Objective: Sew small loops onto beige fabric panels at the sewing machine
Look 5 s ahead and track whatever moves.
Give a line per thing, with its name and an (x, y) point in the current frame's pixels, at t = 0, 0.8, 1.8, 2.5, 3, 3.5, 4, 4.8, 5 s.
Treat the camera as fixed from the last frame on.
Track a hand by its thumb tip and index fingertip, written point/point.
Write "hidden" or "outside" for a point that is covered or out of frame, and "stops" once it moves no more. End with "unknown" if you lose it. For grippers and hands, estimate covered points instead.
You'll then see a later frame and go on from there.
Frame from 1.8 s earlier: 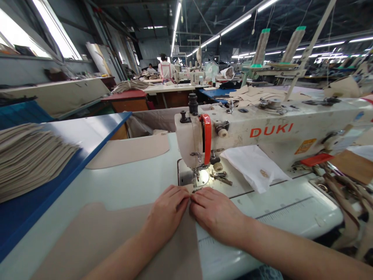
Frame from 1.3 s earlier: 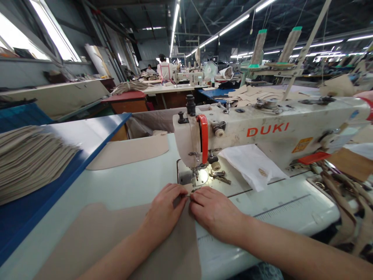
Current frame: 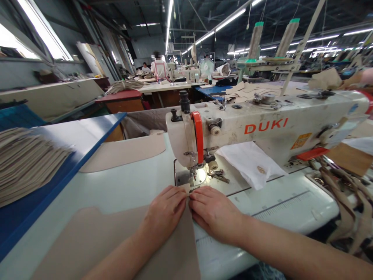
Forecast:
beige fabric panel: (126, 246) (127, 240) (127, 244) (130, 237) (140, 218) (144, 214) (146, 209) (140, 222) (141, 220)
small beige loop with ring: (188, 195) (188, 197) (187, 196) (191, 190) (193, 181) stops
left hand: (187, 197)/(191, 200) (186, 197)/(189, 199) (186, 198)/(190, 200) (189, 193)/(194, 194) (191, 184)/(197, 183) (193, 179)/(198, 180) (193, 177)/(196, 178) (190, 186)/(194, 180) (190, 187)/(195, 181)
right hand: (190, 213)/(188, 210) (190, 220)/(194, 219) (189, 215)/(191, 213) (193, 206)/(195, 205) (196, 198)/(196, 195) (198, 191)/(197, 191) (199, 188)/(197, 188) (197, 197)/(197, 195) (197, 197)/(197, 195)

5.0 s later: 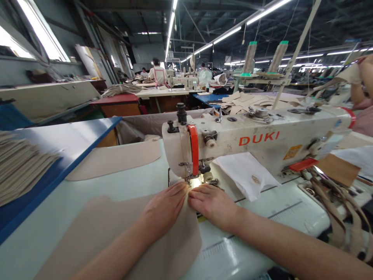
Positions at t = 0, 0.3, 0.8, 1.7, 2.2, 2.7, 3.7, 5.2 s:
beige fabric panel: (131, 235) (131, 230) (137, 224) (123, 241) outside (42, 130) (118, 158) (116, 159)
small beige loop with ring: (188, 189) (188, 190) (187, 187) (186, 192) (170, 212) hidden hidden hidden
left hand: (184, 198)/(190, 191) (185, 196)/(191, 190) (186, 194)/(190, 187) (182, 198)/(187, 191) outside/(165, 263) (38, 162)/(53, 135) (127, 170)/(123, 158) unknown
right hand: (192, 208)/(192, 206) (191, 208)/(192, 206) (191, 204)/(192, 204) (189, 212)/(188, 209) (182, 237)/(175, 233) (174, 250)/(163, 228) (170, 250)/(167, 220) outside/(178, 229)

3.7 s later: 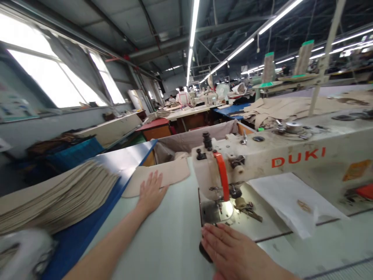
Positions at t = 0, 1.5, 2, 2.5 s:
right hand: (209, 279)/(203, 243) outside/(215, 255) outside/(215, 257) outside/(215, 260)

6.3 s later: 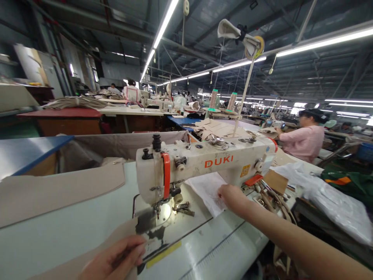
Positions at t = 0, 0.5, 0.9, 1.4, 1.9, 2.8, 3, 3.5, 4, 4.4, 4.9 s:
small beige loop strip: hidden (147, 243) (149, 245) (148, 249) (144, 251) (147, 257) (146, 260) (140, 257) (136, 259) (138, 263) (140, 258)
small metal ring: hidden (210, 196) (192, 215) (168, 237) (150, 243) (154, 253) (152, 258) (142, 257) (143, 251) (141, 256) (137, 258)
right hand: (223, 195)/(220, 198) (214, 197)/(209, 196) (192, 219)/(194, 209) (167, 244)/(170, 228) (167, 247)/(149, 237) (164, 249)/(144, 244) (156, 264)/(147, 247) (141, 257)/(148, 254) (138, 254)/(147, 249) outside/(146, 257) (147, 258)/(147, 265)

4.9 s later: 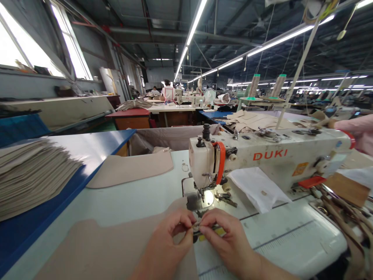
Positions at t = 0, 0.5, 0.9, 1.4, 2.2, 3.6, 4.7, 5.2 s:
beige fabric panel: (119, 251) (119, 251) (119, 251) (119, 251) (133, 272) (134, 275) (139, 267) (140, 265)
small beige loop strip: (196, 226) (199, 225) (197, 225) (198, 226) (194, 220) (199, 218) stops
left hand: (190, 230)/(190, 232) (196, 229)/(195, 230) (192, 229)/(191, 231) (194, 226)/(194, 228) (190, 228)/(193, 217) (196, 219)/(199, 225) (200, 218)/(201, 224) (200, 218)/(201, 224)
right hand: (202, 228)/(203, 234) (202, 227)/(205, 235) (201, 226)/(200, 225) (204, 227)/(200, 234) (199, 221)/(198, 224) (206, 225)/(202, 225) (202, 244)/(206, 246) (202, 244)/(206, 247)

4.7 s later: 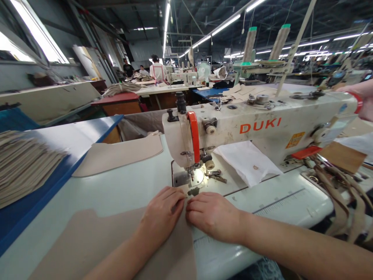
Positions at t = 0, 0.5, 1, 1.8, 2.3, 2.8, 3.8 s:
beige fabric panel: (122, 247) (123, 245) (120, 250) (139, 219) (141, 210) (140, 219) (135, 221)
small beige loop strip: (186, 199) (187, 199) (187, 197) (192, 180) (191, 176) (192, 177) (192, 181)
left hand: (185, 198)/(187, 203) (186, 198)/(187, 203) (184, 198)/(188, 201) (191, 179)/(195, 183) (190, 176)/(193, 178) (189, 180)/(194, 180) (188, 185)/(193, 182)
right hand: (188, 220)/(193, 221) (188, 221)/(193, 222) (189, 216)/(189, 213) (196, 195)/(195, 193) (195, 191)/(195, 191) (196, 194)/(196, 192) (195, 196)/(197, 195)

